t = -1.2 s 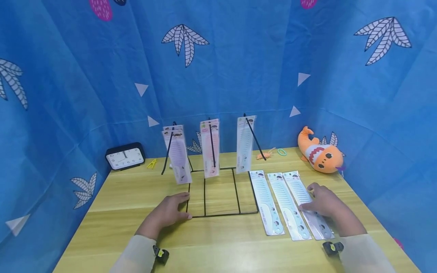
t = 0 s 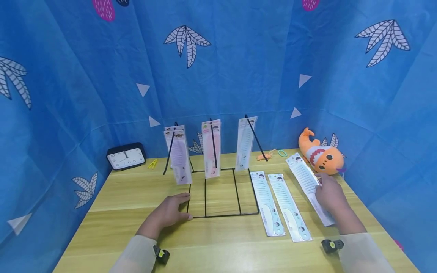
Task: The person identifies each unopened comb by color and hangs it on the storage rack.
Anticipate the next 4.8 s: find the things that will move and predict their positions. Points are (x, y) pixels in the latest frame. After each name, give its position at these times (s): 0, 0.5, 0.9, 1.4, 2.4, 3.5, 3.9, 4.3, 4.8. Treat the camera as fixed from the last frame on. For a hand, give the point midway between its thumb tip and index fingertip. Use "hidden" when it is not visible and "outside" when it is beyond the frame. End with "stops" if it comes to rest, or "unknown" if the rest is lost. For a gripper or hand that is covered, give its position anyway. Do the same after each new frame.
packaged light blue comb: (311, 189) (304, 165) (293, 169) (276, 187) (262, 175) (250, 150) (248, 149) stops
right hand: (318, 179) (313, 166) (300, 174) (285, 188) (272, 176) (258, 152) (258, 151) (269, 159) (287, 190)

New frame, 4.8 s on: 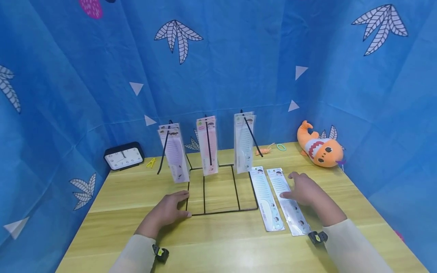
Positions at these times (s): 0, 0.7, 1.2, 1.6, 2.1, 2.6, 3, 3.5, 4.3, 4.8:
packaged light blue comb: (287, 201) (298, 196) (299, 193) (300, 176) (289, 162) (272, 182) (264, 181) (262, 177) (253, 159) (250, 153)
right hand: (286, 185) (301, 193) (305, 189) (308, 173) (298, 169) (281, 186) (276, 187) (274, 183) (263, 163) (259, 158)

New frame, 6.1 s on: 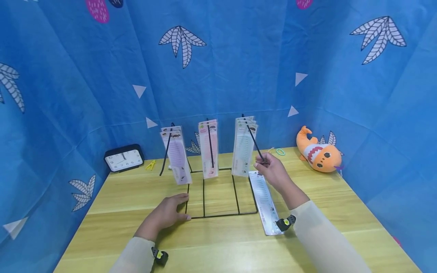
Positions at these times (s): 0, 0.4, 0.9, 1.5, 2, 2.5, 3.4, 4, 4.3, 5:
packaged light blue comb: (266, 202) (266, 202) (263, 201) (271, 201) (277, 196) (283, 194) (284, 163) (276, 178) (267, 180) (263, 179)
right hand: (256, 161) (262, 185) (271, 202) (278, 200) (283, 196) (291, 188) (293, 174) (276, 184) (274, 190) (269, 191)

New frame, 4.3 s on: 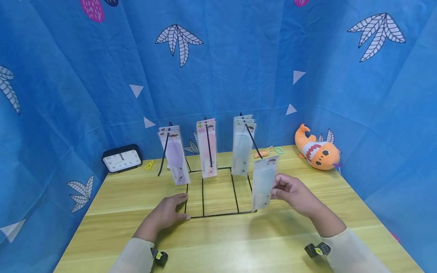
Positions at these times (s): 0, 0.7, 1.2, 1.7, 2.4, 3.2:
packaged light blue comb: (264, 184) (259, 182) (257, 178) (252, 167) (248, 160) hidden
right hand: (273, 189) (268, 189) (267, 186) (263, 174) (257, 167) unknown

